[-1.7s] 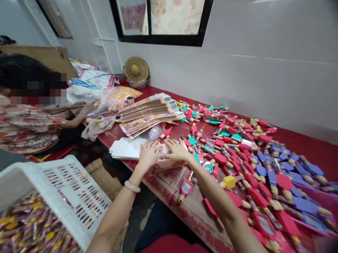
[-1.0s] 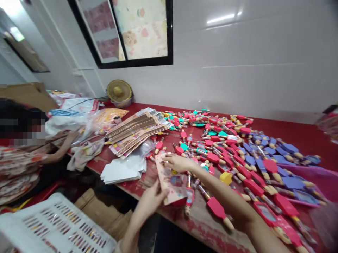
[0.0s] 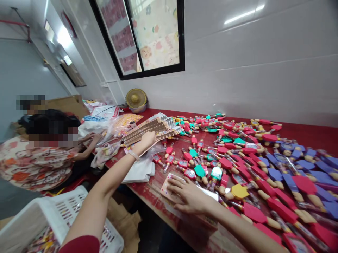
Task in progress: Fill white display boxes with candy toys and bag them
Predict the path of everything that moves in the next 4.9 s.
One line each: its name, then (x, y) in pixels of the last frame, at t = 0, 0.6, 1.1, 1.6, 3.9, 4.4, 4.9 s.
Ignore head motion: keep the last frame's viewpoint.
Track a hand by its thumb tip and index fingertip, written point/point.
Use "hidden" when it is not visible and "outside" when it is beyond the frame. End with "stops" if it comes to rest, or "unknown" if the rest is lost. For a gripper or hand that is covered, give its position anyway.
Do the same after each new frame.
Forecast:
pink printed candy box: (189, 198) (189, 198) (189, 198) (189, 198) (190, 201) (187, 214) (184, 230)
clear plastic bag: (155, 150) (153, 149) (160, 151) (167, 156) (180, 221) (183, 221) (185, 220)
left hand: (157, 135)/(155, 137) (151, 142)/(150, 143) (163, 128)/(160, 130) (173, 138)/(173, 132) (174, 171)/(169, 177) unknown
right hand: (175, 209)/(166, 188) (176, 209)/(168, 188) (172, 144)/(173, 136) (180, 144)/(180, 145) (215, 192)/(218, 205) unknown

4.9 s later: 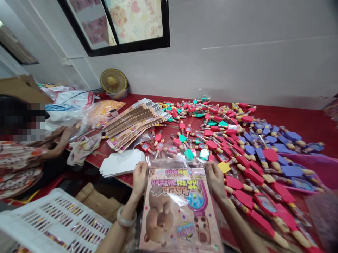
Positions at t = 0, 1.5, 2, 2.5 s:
pink printed candy box: (178, 211) (173, 169) stops
clear plastic bag: (178, 202) (174, 181) (176, 183) (172, 178)
right hand: (207, 162)/(205, 168) (149, 229)/(149, 229) (202, 244)/outside (238, 213)/(223, 200)

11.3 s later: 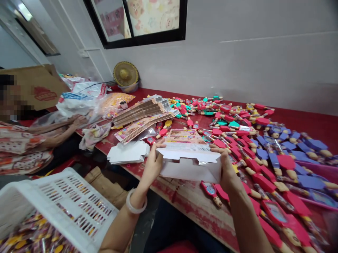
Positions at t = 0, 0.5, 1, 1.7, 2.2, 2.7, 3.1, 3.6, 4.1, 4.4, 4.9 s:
white display box with printed outside: (187, 156) (188, 159) (186, 159) (186, 149) (157, 147) (181, 127) (184, 119) stops
brown cardboard insert: hidden hidden hidden hidden hidden (132, 150) (131, 151) (148, 155) (181, 175) (183, 185) (189, 184)
left hand: (165, 152)/(164, 148) (169, 158)/(162, 145) (168, 154)/(160, 147) (167, 156)/(157, 149) (147, 153)/(138, 143) (185, 170)/(182, 164) (156, 155)/(155, 150) (140, 154)/(141, 154) (179, 176)/(173, 170) (181, 176)/(184, 179) (179, 181)/(169, 165)
right hand: (222, 153)/(211, 151) (207, 157)/(209, 150) (207, 156)/(210, 149) (197, 159)/(212, 149) (181, 174)/(181, 165) (198, 173)/(196, 171) (178, 171)/(180, 163) (179, 169)/(179, 163) (185, 167)/(185, 164) (190, 166)/(182, 167) (203, 163)/(207, 155)

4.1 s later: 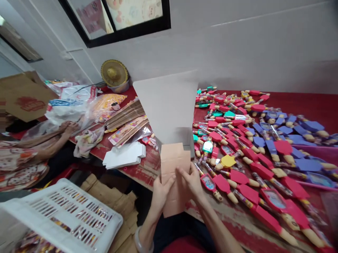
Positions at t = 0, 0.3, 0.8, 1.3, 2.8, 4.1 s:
brown cardboard insert: (174, 177) (177, 188) (184, 186) (177, 156) stops
red candy toy: (208, 183) (208, 183) (208, 183) (208, 183) (208, 183) (165, 148)
red candy toy: (222, 183) (222, 183) (222, 183) (222, 183) (222, 183) (177, 151)
left hand: (174, 177)/(169, 171) (176, 177)/(181, 179) (176, 181)/(165, 166) (168, 163)/(162, 156) (180, 154)/(178, 150) (169, 146)/(164, 145)
right hand: (179, 167)/(181, 163) (184, 166)/(177, 167) (197, 161)/(202, 152) (200, 148)/(196, 151) (231, 164)/(230, 162) (178, 151)/(180, 150)

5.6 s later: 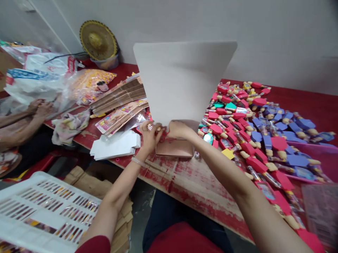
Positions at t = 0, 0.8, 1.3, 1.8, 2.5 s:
red candy toy: (152, 129) (160, 135) stops
red candy toy: (248, 186) (248, 186) (246, 186) (169, 155) (159, 135)
red candy toy: (261, 209) (261, 209) (252, 210) (205, 164) (170, 136)
left hand: (162, 128)/(158, 125) (158, 131)/(157, 127) (231, 182)/(245, 184) (167, 157)/(168, 155) (164, 143)/(162, 143)
right hand: (169, 138)/(170, 134) (222, 163)/(219, 158) (263, 223)/(262, 207) (214, 167)/(208, 160) (173, 131)/(179, 135)

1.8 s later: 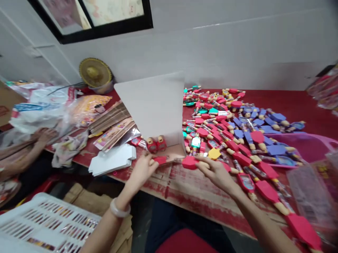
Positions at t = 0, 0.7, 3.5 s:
red candy toy: (160, 161) (152, 145) (155, 161)
red candy toy: (190, 163) (162, 144) (163, 153)
left hand: (158, 163)/(160, 161) (156, 152)/(155, 152) unknown
right hand: (197, 165)/(194, 160) (162, 140)/(169, 143) (280, 153)/(279, 150)

